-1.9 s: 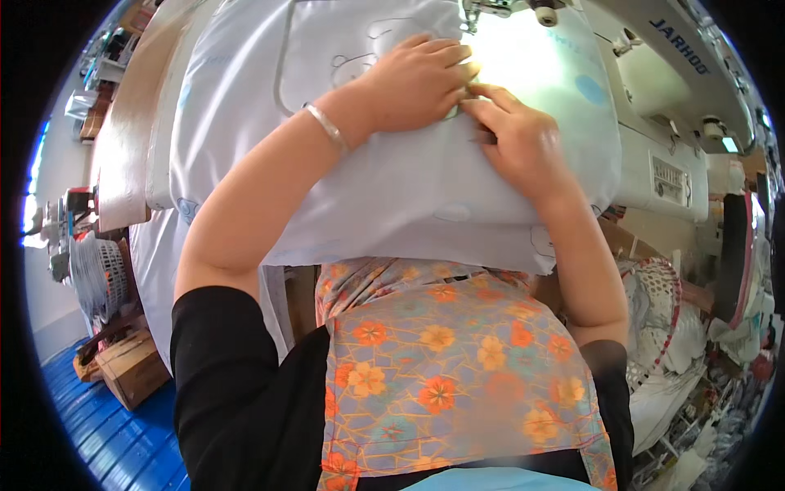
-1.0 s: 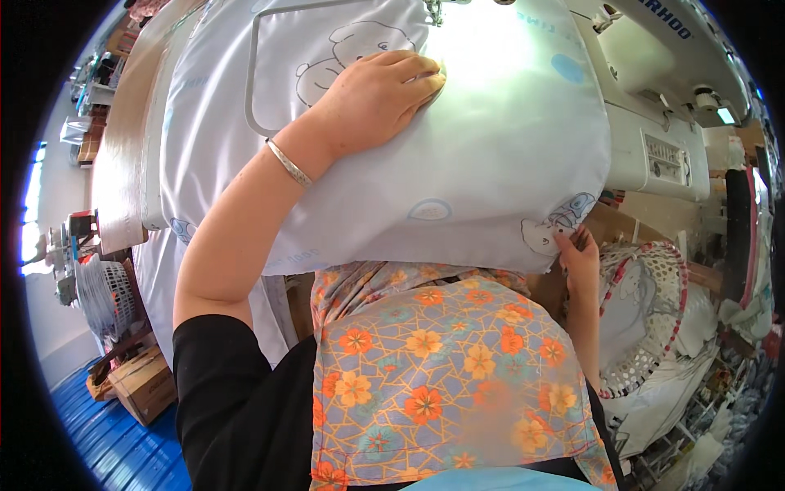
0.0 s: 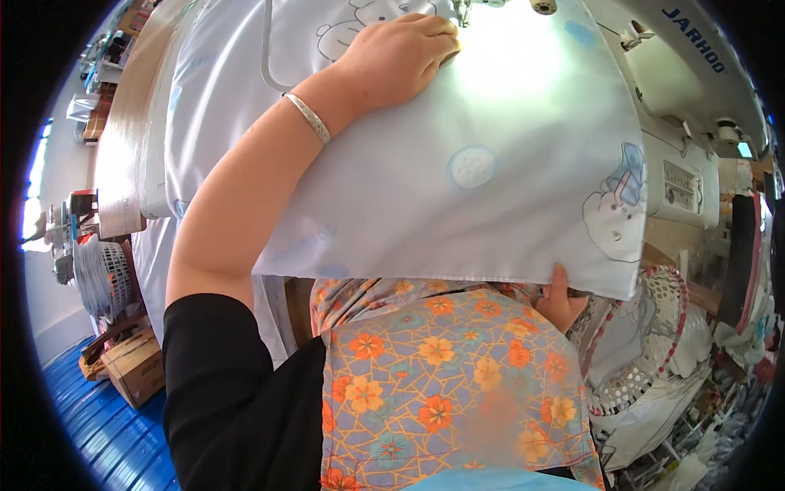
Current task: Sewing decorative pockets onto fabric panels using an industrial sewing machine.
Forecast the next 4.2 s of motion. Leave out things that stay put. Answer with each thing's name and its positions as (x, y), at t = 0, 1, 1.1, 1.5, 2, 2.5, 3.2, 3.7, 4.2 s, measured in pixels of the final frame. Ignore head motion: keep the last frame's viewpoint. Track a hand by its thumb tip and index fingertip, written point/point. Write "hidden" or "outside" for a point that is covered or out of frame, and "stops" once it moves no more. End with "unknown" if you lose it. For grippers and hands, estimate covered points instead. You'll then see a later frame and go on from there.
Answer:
white puppy-print fabric panel: (411, 117) (398, 133) (398, 135) (403, 136) (405, 138) (409, 135) (405, 129) stops
gray-trimmed puppy-print pocket: (343, 31) (336, 48) (335, 50) (341, 43) (349, 59) (358, 56) (363, 51) (360, 40) (363, 29)
small metal thread snips: (548, 292) (652, 135) (661, 143) (537, 263) (641, 240) (662, 206) (588, 257) (555, 290) (544, 279)
left hand: (435, 54)/(453, 47) (449, 50)/(454, 41) (449, 52)/(454, 41) (449, 47)/(454, 36) (453, 55)/(449, 40) (459, 69)/(457, 50) (458, 79)/(456, 54) (447, 75)/(457, 60) (441, 69)/(454, 54)
right hand: (558, 265)/(570, 258) (643, 133)/(651, 108) (646, 140)/(660, 120) (514, 263)/(525, 260) (620, 229)/(620, 222) (643, 190)/(645, 177) (581, 249)/(579, 245) (571, 260)/(569, 263) (561, 252)/(563, 246)

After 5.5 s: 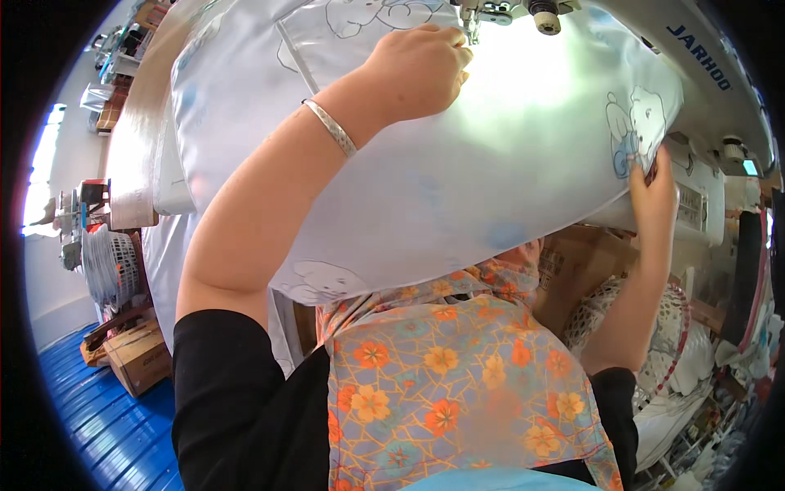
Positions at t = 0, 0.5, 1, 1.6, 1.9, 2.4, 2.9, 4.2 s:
white puppy-print fabric panel: (423, 129) (407, 150) (401, 159) (402, 151) (382, 163) (383, 169) (395, 163) (396, 118)
gray-trimmed puppy-print pocket: (368, 34) (357, 59) (349, 69) (367, 80) (354, 81) (364, 84) (369, 77) (381, 30)
small metal thread snips: (651, 172) (606, 238) (589, 267) (644, 190) (542, 144) (489, 147) (490, 146) (500, 96)
left hand: (461, 74)/(459, 60) (455, 82)/(458, 71) (449, 72)/(461, 63) (477, 90)/(469, 64) (456, 118)/(459, 93) (281, 152)/(291, 127) (265, 149)/(285, 123) (282, 69)/(300, 53)
right hand: (633, 163)/(648, 145) (590, 221)/(600, 195) (560, 257)/(556, 243) (625, 176)/(621, 162) (539, 134)/(533, 114) (493, 136)/(476, 122) (489, 134)/(475, 120) (506, 94)/(488, 75)

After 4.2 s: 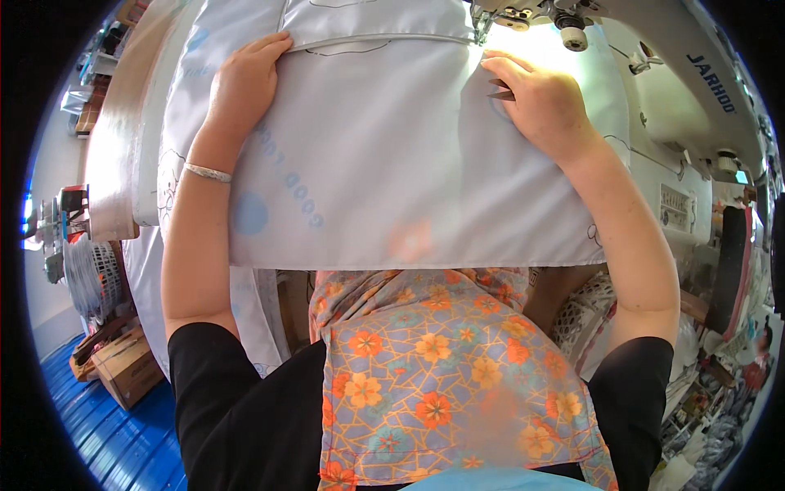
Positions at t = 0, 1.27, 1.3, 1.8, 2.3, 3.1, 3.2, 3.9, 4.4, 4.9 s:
white puppy-print fabric panel: (392, 110) (333, 115) (333, 114) (354, 99) outside hidden hidden hidden hidden hidden
gray-trimmed puppy-print pocket: (380, 17) (355, 1) (354, 1) (361, 4) outside hidden hidden hidden hidden hidden
white puppy-print fabric panel: hidden (145, 320) (145, 320) (145, 320) (145, 320) (185, 328) (192, 327) (202, 285) (225, 273) (352, 221)
small metal thread snips: (503, 91) (285, 60) (289, 58) (631, 167) (623, 151) (607, 124) (610, 116) (568, 130) (416, 174) (579, 197)
left hand: (268, 57)/(288, 40) (260, 66)/(262, 65) (257, 67)/(260, 66) (381, 247)/(400, 208) (356, 21)/(359, 17) (261, 267)/(237, 256) (258, 273)/(237, 261) (154, 85)/(167, 79) (430, 73)/(444, 51) (350, 80)/(351, 48)
right hand: (509, 88)/(492, 68) (289, 66)/(300, 52) (296, 70)/(307, 55) (611, 154)/(617, 133) (584, 38)/(587, 39) (591, 113)/(582, 99) (593, 111)/(585, 96) (551, 121)/(551, 88) (446, 170)/(417, 146) (570, 188)/(569, 174)

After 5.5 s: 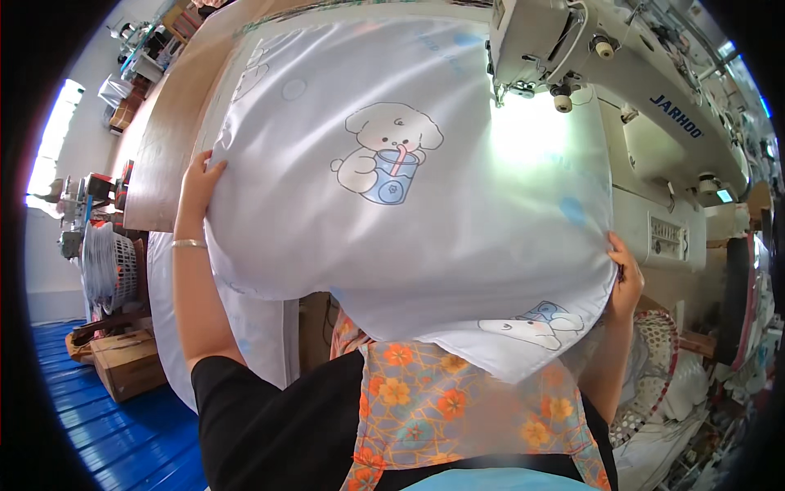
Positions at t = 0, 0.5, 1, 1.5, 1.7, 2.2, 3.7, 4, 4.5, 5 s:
white puppy-print fabric panel: (411, 184) (427, 182) (438, 193) (423, 204) (414, 206) (438, 205) (436, 170) stops
gray-trimmed puppy-print pocket: hidden hidden hidden hidden hidden hidden (463, 265) (450, 274) (467, 296) (480, 284)
small metal thread snips: (619, 270) (623, 252) (616, 242) (598, 267) (591, 276) (575, 295) (509, 229) (478, 237) (505, 262) (525, 254)
left hand: (222, 162)/(213, 153) (223, 161)/(212, 150) (216, 156)/(206, 146) (208, 208)/(195, 200) (204, 215)/(191, 204) (422, 167)/(430, 128) (428, 204)/(435, 187) (436, 204)/(433, 196) (465, 227)/(469, 221) (481, 231)/(491, 228)
right hand: (604, 258)/(610, 253) (610, 243)/(618, 224) (609, 236)/(616, 216) (581, 320)/(584, 306) (555, 314)/(555, 308) (580, 301)/(586, 297) (506, 245)/(514, 239) (478, 260)/(485, 254) (501, 256)/(515, 254) (511, 248)/(520, 233)

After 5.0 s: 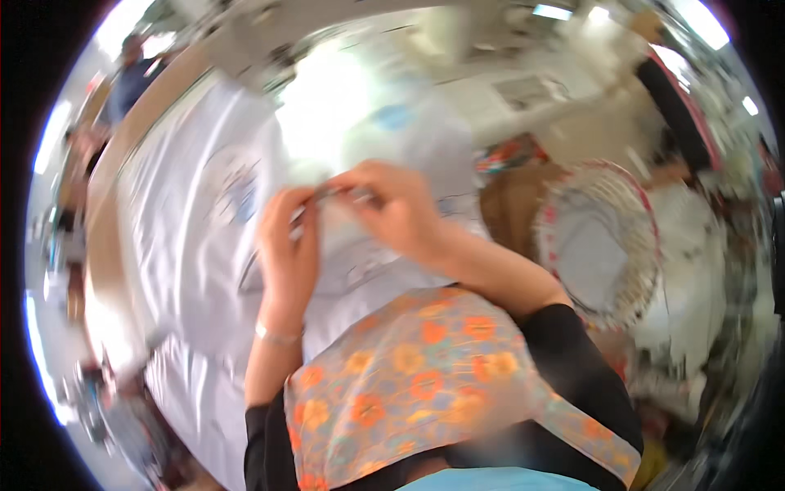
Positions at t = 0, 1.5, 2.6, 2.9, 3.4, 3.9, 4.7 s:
white puppy-print fabric panel: (300, 196) (300, 196) (298, 203) (294, 200) (293, 197) (293, 211) (281, 216)
gray-trimmed puppy-print pocket: (337, 245) (297, 232) (257, 199) (252, 192) (249, 189) (244, 188) (235, 181)
small metal thread snips: (356, 195) (345, 121) (315, 118) (327, 130) (328, 162) (322, 161) (332, 173)
left hand: (309, 205)/(314, 196) (236, 219)/(241, 209) (303, 140)/(293, 122) (300, 134)/(291, 118) (262, 186)/(255, 161) (175, 345)/(181, 346) (224, 250)/(224, 233)
right hand: (343, 199)/(333, 183) (322, 142)/(330, 139) (322, 115)/(304, 112) (335, 130)/(312, 123) (340, 152)/(315, 148) (330, 148)/(312, 146) (340, 164)/(315, 161)

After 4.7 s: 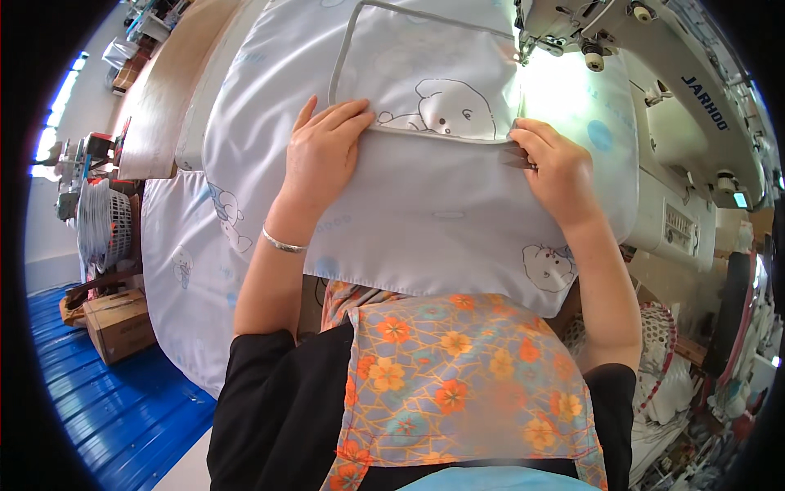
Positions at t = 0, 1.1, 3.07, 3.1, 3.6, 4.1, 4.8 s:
white puppy-print fabric panel: (423, 141) (452, 135) (461, 139) (462, 141) (459, 140) stops
gray-trimmed puppy-print pocket: (427, 80) (436, 82) (424, 39) (422, 39) (413, 48) (409, 60) (414, 65)
small metal thread snips: (520, 158) (602, 274) (559, 312) (562, 311) (647, 240) (667, 197) (616, 286)
left hand: (354, 132)/(368, 116) (504, 131)/(521, 112) (500, 75)/(514, 71) (500, 73)/(513, 69) (508, 79)/(511, 73) (505, 82)/(507, 73) (507, 86)/(506, 76)
right hand: (531, 157)/(519, 136) (583, 263)/(587, 263) (565, 294)/(574, 289) (572, 288)/(585, 281) (638, 227)/(656, 211) (658, 193)/(671, 180) (599, 267)/(598, 257)

